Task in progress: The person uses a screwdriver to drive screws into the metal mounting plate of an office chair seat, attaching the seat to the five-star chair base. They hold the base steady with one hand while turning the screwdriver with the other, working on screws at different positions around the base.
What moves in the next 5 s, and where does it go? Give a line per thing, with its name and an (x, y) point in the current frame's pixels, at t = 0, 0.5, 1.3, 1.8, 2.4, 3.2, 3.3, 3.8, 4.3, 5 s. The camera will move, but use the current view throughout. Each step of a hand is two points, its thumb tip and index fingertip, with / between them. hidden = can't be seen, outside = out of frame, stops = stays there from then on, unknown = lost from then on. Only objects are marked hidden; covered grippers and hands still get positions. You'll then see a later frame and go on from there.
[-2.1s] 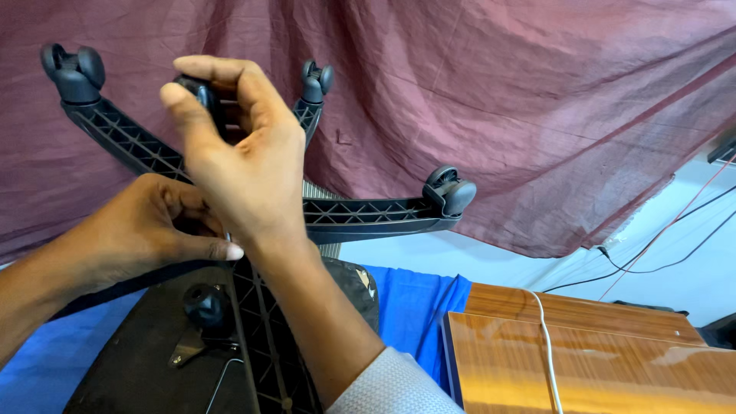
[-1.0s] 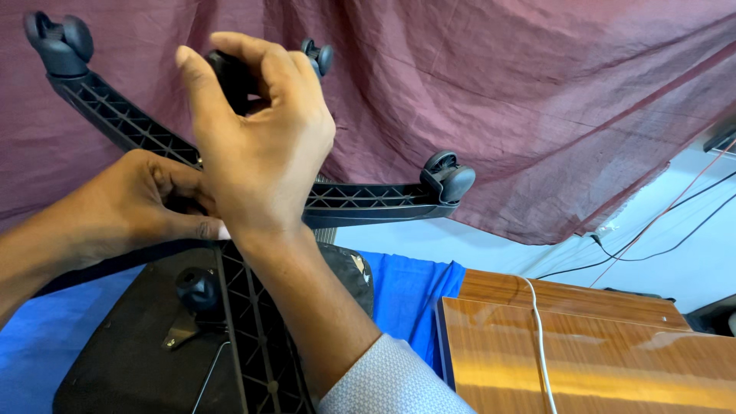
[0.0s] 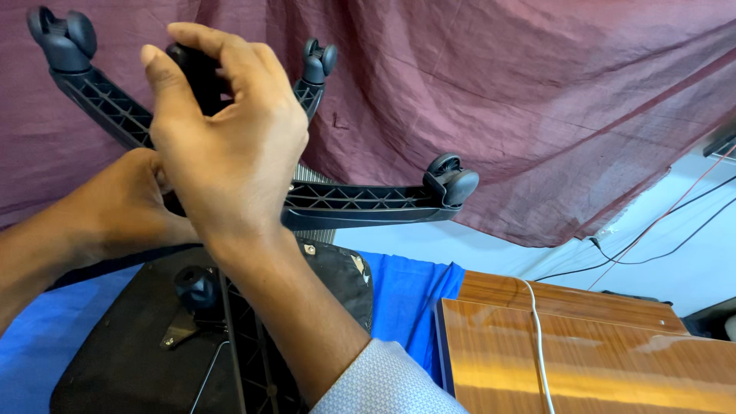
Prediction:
black-handled screwdriver: (205, 90) (213, 94) (230, 99) (213, 110) (199, 131) (221, 130) (213, 130) (201, 136) (191, 150) (202, 110)
left hand: (224, 235)/(222, 207) (221, 234)/(214, 218) (240, 241)/(241, 216) (228, 235)/(241, 212) (216, 227)/(233, 217) (243, 224)/(249, 213) (244, 225)/(250, 215) (260, 237)/(260, 229) (265, 251)/(269, 244) (247, 236)/(256, 221)
right hand: (158, 60)/(179, 44) (163, 61)/(191, 46) (197, 67)/(216, 63) (194, 68)/(216, 63) (195, 74)/(226, 76) (222, 87)/(247, 96) (219, 88)/(244, 95) (203, 91)/(233, 92) (194, 97)/(227, 90) (192, 102)/(228, 86)

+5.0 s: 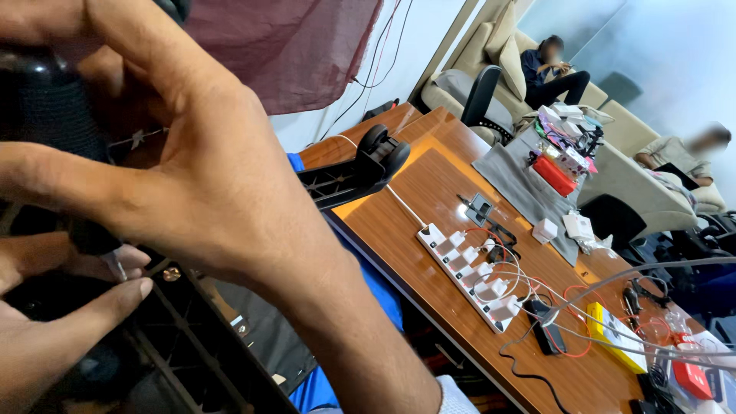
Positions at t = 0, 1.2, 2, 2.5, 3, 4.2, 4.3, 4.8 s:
black-handled screwdriver: (67, 144) (91, 146) (98, 172) (106, 175) (83, 179) (95, 115) (89, 114) (48, 166)
left hand: (144, 283)/(139, 258) (166, 277)/(152, 261) (174, 274)/(152, 251) (163, 283)/(139, 260) (146, 280)/(127, 254) (141, 289)/(139, 258) (143, 290)/(143, 258) (137, 280)/(136, 248)
right hand: (40, 137)/(86, 75) outside/(5, 38) (11, 110)/(38, 36) outside/(60, 30) outside (20, 113)/(36, 27) (12, 116)/(28, 29) outside

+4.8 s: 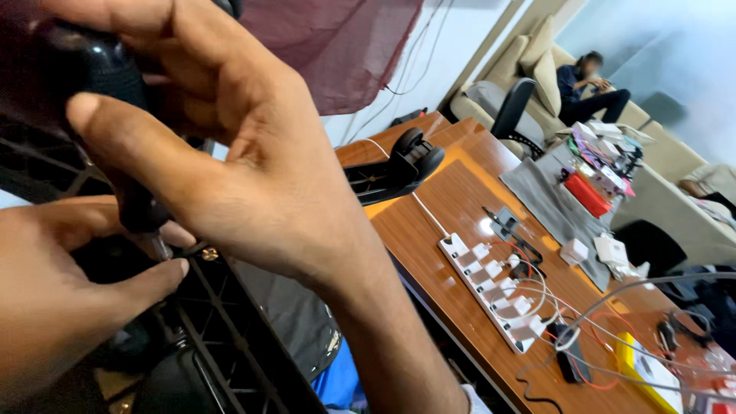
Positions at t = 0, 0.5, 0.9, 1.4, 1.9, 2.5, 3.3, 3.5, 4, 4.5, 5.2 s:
black-handled screwdriver: (124, 161) (129, 168) (145, 168) (171, 165) (201, 137) (195, 131) (136, 94) (155, 49) (186, 131) (198, 125) (202, 132)
left hand: (177, 269)/(177, 239) (210, 274)/(201, 257) (195, 282)/(187, 254) (212, 270)/(200, 248) (206, 249)/(183, 244) (219, 243)/(191, 244) (203, 244)/(188, 218) (195, 228)/(177, 199) (227, 248)/(207, 218) (238, 248)/(213, 237) (233, 255)/(215, 244)
right hand: (86, 122)/(93, 34) (52, 93)/(51, 11) (89, 84)/outside (77, 55)/outside (102, 25)/outside (102, 36)/outside outside outside (106, 30)/outside outside outside

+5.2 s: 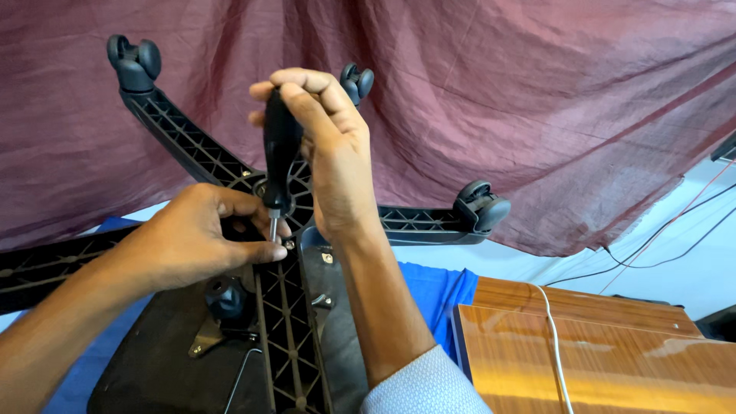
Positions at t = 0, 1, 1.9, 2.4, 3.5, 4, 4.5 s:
right hand: (289, 89)/(283, 90) (267, 84)/(262, 81) (246, 94)/(262, 87) (270, 92)/(279, 93) (305, 72)/(292, 77) (305, 79)/(290, 78) (289, 82)/(278, 80)

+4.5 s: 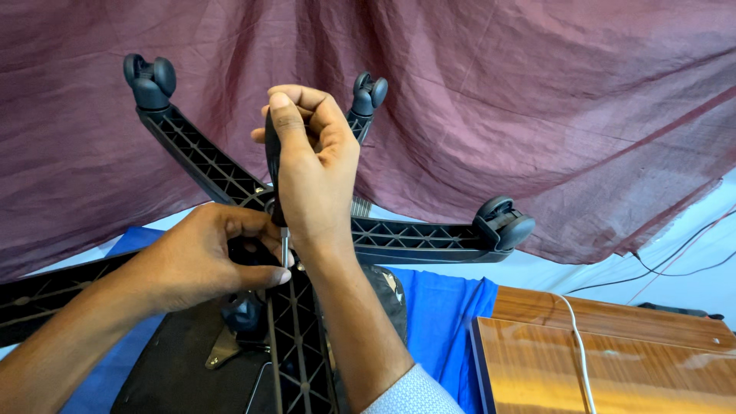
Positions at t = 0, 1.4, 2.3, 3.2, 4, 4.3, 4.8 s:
black-handled screwdriver: (275, 182) (281, 175) (275, 173) (277, 183) (260, 174) (258, 180) (275, 184)
left hand: (293, 280)/(291, 262) (281, 270)/(289, 250) (271, 213)/(285, 244) (288, 246)/(287, 243) (275, 272)/(287, 234) (284, 274)/(282, 257) (290, 285)/(297, 266)
right hand: (281, 94)/(271, 93) (272, 102)/(275, 92) (290, 100)/(267, 92) (272, 110)/(265, 94) (257, 94)/(247, 89) (230, 100)/(243, 86) (258, 105)/(262, 105)

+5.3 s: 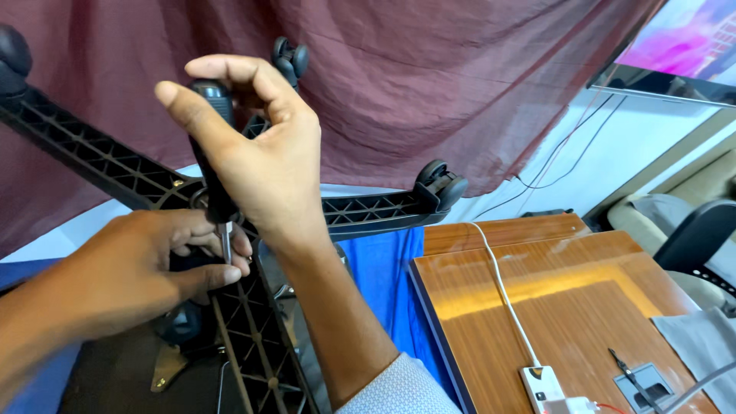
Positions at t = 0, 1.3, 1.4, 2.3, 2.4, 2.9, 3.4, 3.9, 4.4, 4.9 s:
black-handled screwdriver: (214, 178) (208, 171) (210, 175) (213, 181) (218, 183) (226, 180) (240, 179) (235, 180) (234, 186) (225, 191)
left hand: (239, 274)/(238, 258) (239, 282)/(225, 260) (236, 284)/(221, 263) (251, 283)/(241, 270) (251, 283)/(243, 271) (239, 282)/(244, 253) (246, 281)/(245, 256) (253, 276)/(249, 258) (259, 280)/(256, 259) (258, 287)/(261, 260)
right hand: (170, 97)/(194, 86) (198, 102)/(187, 100) (187, 102)/(184, 106) (201, 84)/(194, 90) (186, 84)/(193, 90) (229, 89)/(215, 82) (244, 84)/(234, 86) (222, 74)/(214, 67) (195, 82)/(210, 81) (182, 84)/(195, 84)

